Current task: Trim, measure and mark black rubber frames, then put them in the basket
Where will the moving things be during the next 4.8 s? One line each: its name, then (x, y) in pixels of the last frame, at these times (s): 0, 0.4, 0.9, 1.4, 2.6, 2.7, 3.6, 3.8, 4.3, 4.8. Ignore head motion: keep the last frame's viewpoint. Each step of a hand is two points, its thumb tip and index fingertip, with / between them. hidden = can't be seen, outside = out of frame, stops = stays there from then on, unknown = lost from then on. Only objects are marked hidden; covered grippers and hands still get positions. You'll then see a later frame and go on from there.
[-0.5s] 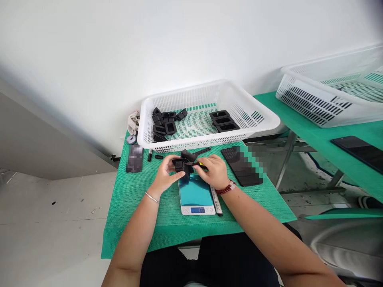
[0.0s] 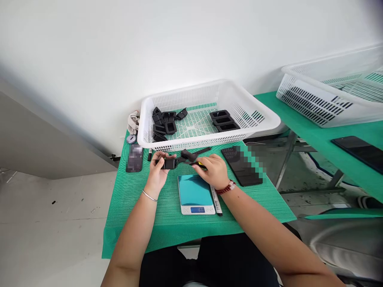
left hand: (164, 159)/(164, 155) (177, 167)/(176, 158) (174, 160)/(172, 157) (175, 161)/(174, 158) stops

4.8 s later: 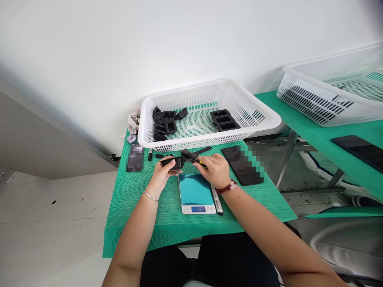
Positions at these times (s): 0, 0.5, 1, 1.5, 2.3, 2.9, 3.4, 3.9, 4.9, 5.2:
black rubber frame: (174, 163) (174, 164) (172, 163) (171, 163) (172, 162) (171, 162) (172, 161) (173, 159) (181, 164) (182, 165)
left hand: (175, 161)/(176, 159) (176, 161)/(176, 159) (174, 160)/(172, 158) (174, 160)/(173, 158) (174, 159)/(173, 157) (173, 159)/(171, 157) (170, 158)/(172, 151) (168, 155)/(170, 153) (176, 160)/(186, 163) (177, 160)/(187, 163)

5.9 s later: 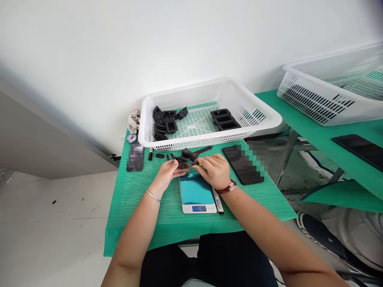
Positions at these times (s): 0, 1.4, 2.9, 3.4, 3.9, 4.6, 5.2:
black rubber frame: (181, 163) (180, 162) (160, 152) (158, 153) (160, 153) (154, 160) (151, 160)
black caliper: (197, 152) (197, 152) (197, 152) (197, 152) (197, 152) (184, 157) (185, 151)
left hand: (178, 159)/(186, 162) (177, 160)/(185, 162) (152, 151)/(163, 150) (152, 151)/(163, 151) (154, 152)/(163, 149) (142, 155)/(154, 150) (140, 155)/(151, 151)
right hand: (193, 165)/(195, 163) (192, 169)/(194, 167) outside unknown

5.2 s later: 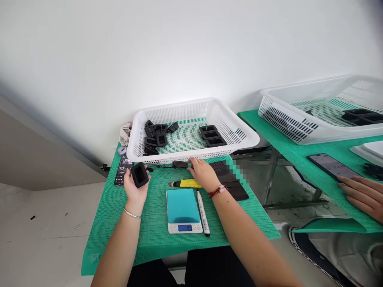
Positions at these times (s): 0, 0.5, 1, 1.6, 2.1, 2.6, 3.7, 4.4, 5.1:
black rubber frame: (139, 175) (141, 175) (144, 176) (154, 178) (154, 178) (155, 179) hidden (156, 172) (157, 174)
black caliper: (174, 166) (174, 164) (176, 170) (172, 181) (171, 184) (172, 182) (174, 178) stops
left hand: (129, 169)/(140, 165) (130, 169)/(143, 165) (137, 167)/(142, 165) (146, 170)/(153, 169) stops
right hand: (189, 167)/(188, 163) (188, 165)/(191, 168) (182, 174)/(191, 170) (178, 181)/(189, 179) (174, 188)/(187, 183) (174, 186)/(189, 186) (178, 180)/(184, 179) (180, 179)/(187, 177) (183, 180)/(183, 172)

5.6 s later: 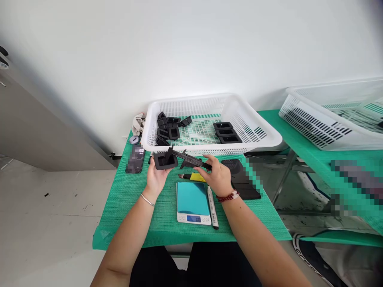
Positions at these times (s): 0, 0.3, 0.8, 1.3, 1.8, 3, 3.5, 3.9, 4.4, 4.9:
black rubber frame: (165, 160) (172, 164) (174, 166) (170, 163) (172, 165) (176, 167) (180, 168) (180, 170) (183, 176) (184, 175)
black caliper: (190, 160) (190, 162) (192, 160) (192, 159) (196, 159) (197, 153) (192, 159) (201, 158) (192, 162) (193, 165)
left hand: (154, 158)/(163, 154) (165, 166)/(166, 156) (170, 171)/(172, 156) (166, 169)/(164, 157) (162, 165)/(169, 158) (168, 166)/(172, 162) (174, 172)/(173, 167) (170, 165)/(181, 166) (170, 166)/(188, 170) (171, 165)/(187, 168)
right hand: (195, 168)/(202, 156) (195, 168)/(207, 159) (195, 167)/(200, 163) (197, 166)/(201, 163) (199, 166)/(206, 165) (200, 164)/(205, 159) (197, 166)/(203, 164) (202, 165)/(207, 163) (200, 168)/(201, 164) (199, 168)/(203, 170)

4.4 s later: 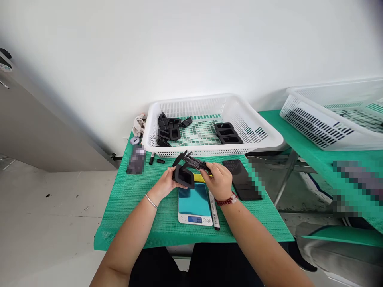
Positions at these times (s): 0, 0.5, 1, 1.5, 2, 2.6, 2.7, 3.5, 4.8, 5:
black rubber frame: (184, 177) (185, 176) (156, 163) (157, 163) (159, 165) (159, 164) (160, 164) (163, 165) (180, 169) (181, 169)
left hand: (171, 167)/(188, 171) (172, 166)/(188, 169) (146, 157)/(158, 158) (147, 157)/(156, 157) (148, 158)/(157, 157) (146, 157)/(163, 162) (147, 157)/(164, 162) (151, 158)/(167, 161) (176, 166)/(184, 166) (179, 167)/(186, 166)
right hand: (201, 168)/(202, 164) (200, 169)/(204, 171) (196, 169)/(198, 162) (198, 166)/(195, 166) (198, 167)/(195, 166) (204, 164)/(200, 163) (205, 163)/(201, 163) (201, 167)/(195, 164) (192, 169)/(190, 168) (190, 169)/(186, 169)

